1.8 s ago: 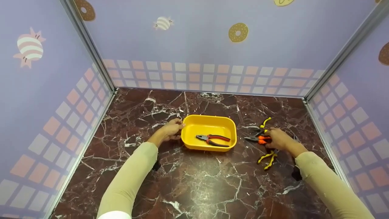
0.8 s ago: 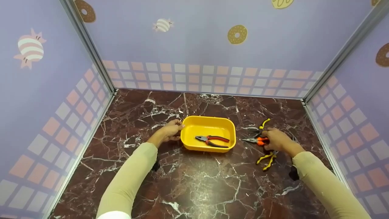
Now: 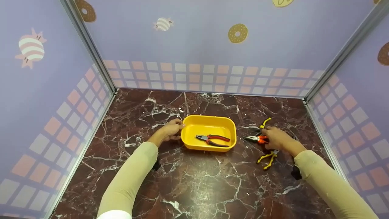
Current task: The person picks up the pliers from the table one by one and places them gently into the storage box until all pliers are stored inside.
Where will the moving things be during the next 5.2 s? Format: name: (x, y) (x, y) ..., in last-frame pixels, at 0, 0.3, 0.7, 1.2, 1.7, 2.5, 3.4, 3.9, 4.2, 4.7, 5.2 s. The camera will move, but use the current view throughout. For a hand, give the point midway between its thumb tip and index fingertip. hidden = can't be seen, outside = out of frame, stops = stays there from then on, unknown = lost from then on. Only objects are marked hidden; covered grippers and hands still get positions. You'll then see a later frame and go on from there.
orange-handled long-nose pliers: (261, 139) (260, 137) (258, 133) (257, 130) (254, 128) (243, 128) (231, 129) (225, 129) (222, 129) (219, 128) (216, 130)
right hand: (262, 138) (260, 135) (258, 132) (257, 130) (255, 128) (244, 127) (232, 128) (227, 128) (224, 128) (220, 127) (218, 128)

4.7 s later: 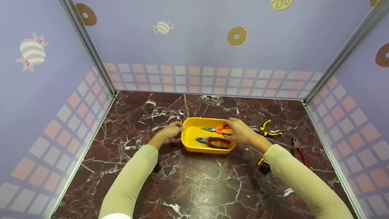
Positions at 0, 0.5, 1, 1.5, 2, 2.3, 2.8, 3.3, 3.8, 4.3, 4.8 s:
orange-handled long-nose pliers: (219, 130) (217, 132) (215, 132) (215, 132) (214, 132) stops

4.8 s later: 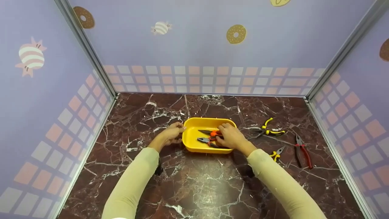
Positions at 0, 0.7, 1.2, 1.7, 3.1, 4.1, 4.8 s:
right hand: (215, 131) (215, 130) (223, 126) (235, 122) (260, 117) (266, 124) (265, 126)

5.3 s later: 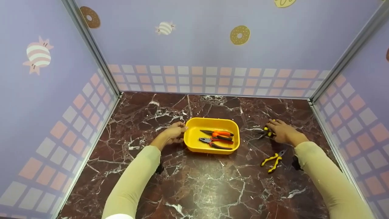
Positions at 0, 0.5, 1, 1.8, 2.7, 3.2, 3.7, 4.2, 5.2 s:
yellow and black needle-nose pliers: (268, 131) (271, 133) (272, 133) (271, 133) (257, 125) (250, 123) (243, 124) (237, 125) (225, 132)
right hand: (267, 128) (271, 132) (273, 134) (273, 133) (258, 125) (252, 123) (246, 124) (240, 126) (227, 132)

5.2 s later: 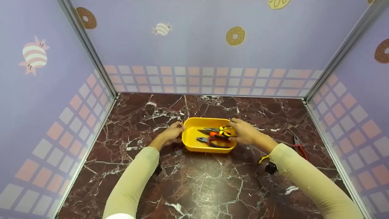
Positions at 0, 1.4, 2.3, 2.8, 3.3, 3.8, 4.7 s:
yellow and black needle-nose pliers: (222, 131) (215, 138) stops
right hand: (225, 131) (217, 138) (215, 139) (216, 141) (214, 139) (215, 139) (224, 135)

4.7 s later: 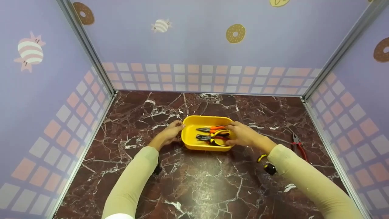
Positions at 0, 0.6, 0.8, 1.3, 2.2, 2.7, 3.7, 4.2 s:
right hand: (223, 133) (232, 133) (234, 134) (239, 137) (251, 142) (259, 146) (265, 155) (264, 158)

